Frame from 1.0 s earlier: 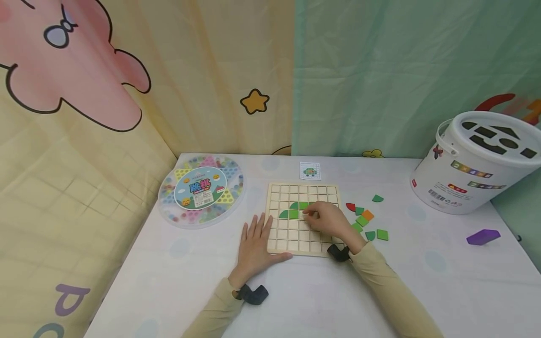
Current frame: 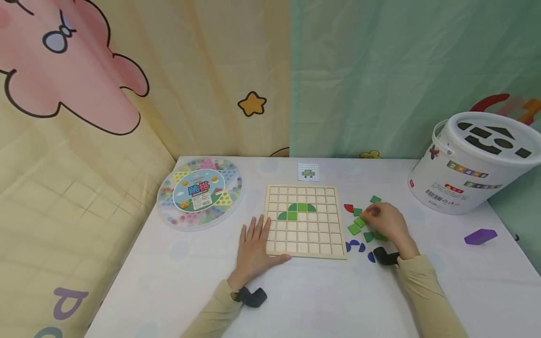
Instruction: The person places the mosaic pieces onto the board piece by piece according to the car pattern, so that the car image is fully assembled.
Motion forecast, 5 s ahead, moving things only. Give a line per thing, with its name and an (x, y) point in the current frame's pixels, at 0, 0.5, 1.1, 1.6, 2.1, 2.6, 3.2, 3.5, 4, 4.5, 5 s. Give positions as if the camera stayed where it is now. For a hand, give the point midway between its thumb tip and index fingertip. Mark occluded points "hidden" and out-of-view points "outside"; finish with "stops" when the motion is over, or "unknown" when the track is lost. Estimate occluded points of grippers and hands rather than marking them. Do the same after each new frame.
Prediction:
orange square tile: (365, 215) (366, 216) (369, 217) (356, 211) (317, 217) (305, 215) stops
right hand: (364, 215) (367, 218) (369, 220) (355, 212) (316, 218) (303, 216) (304, 214) (305, 216) (306, 218) (327, 214) (347, 208)

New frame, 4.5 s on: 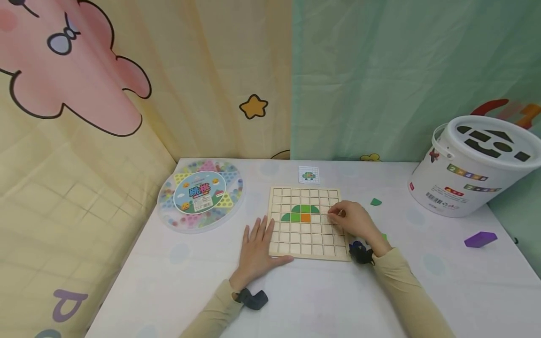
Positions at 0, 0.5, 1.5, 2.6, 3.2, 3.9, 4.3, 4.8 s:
red quarter-circle tile: (349, 209) (349, 208) (350, 203) (319, 214) (317, 217) stops
right hand: (328, 217) (348, 210) (348, 205) (319, 217) (319, 219) stops

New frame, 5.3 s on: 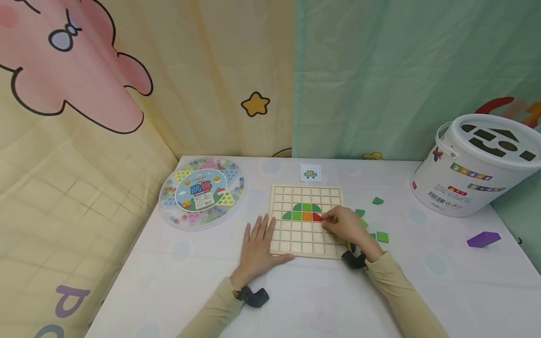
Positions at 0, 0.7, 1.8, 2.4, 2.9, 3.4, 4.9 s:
dark green quarter-circle tile: hidden hidden (357, 208) (357, 207) (357, 207) (343, 209) (326, 217)
right hand: (321, 223) (354, 214) (359, 211) (357, 209) (356, 210) (343, 212) (329, 219)

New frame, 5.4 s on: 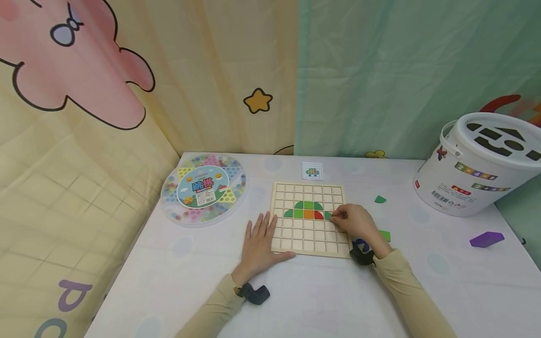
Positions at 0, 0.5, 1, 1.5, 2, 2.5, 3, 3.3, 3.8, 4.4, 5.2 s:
dark green quarter-circle tile: (380, 199) (380, 199) (381, 197) (380, 201) (377, 204) (373, 206) (333, 211) (311, 214) (290, 222) stops
right hand: (331, 220) (339, 219) (372, 198) (376, 202) (378, 208) (374, 209) (336, 213) (311, 218) (288, 221) (287, 222) (292, 227)

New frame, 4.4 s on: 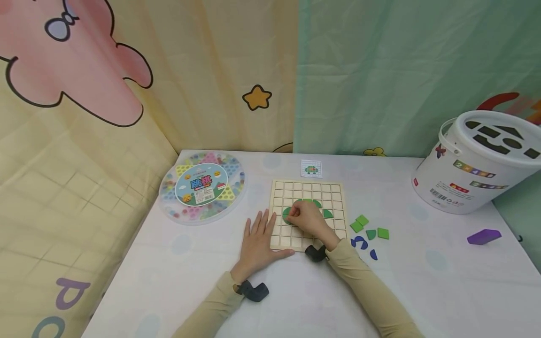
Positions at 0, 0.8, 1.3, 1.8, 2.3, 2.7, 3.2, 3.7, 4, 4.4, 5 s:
right hand: (286, 220) (291, 225) (328, 218) (367, 216) (362, 220) (364, 223) (367, 224) (362, 219) (361, 221) (363, 222) (363, 214)

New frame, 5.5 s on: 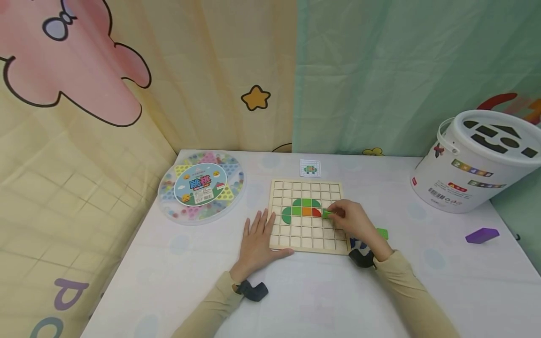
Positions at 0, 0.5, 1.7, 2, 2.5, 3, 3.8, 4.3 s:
light green square tile: (327, 214) (302, 220) (295, 220) stops
right hand: (328, 215) (303, 220) (297, 219) (298, 220) (299, 221) (309, 226) (360, 228) (357, 228)

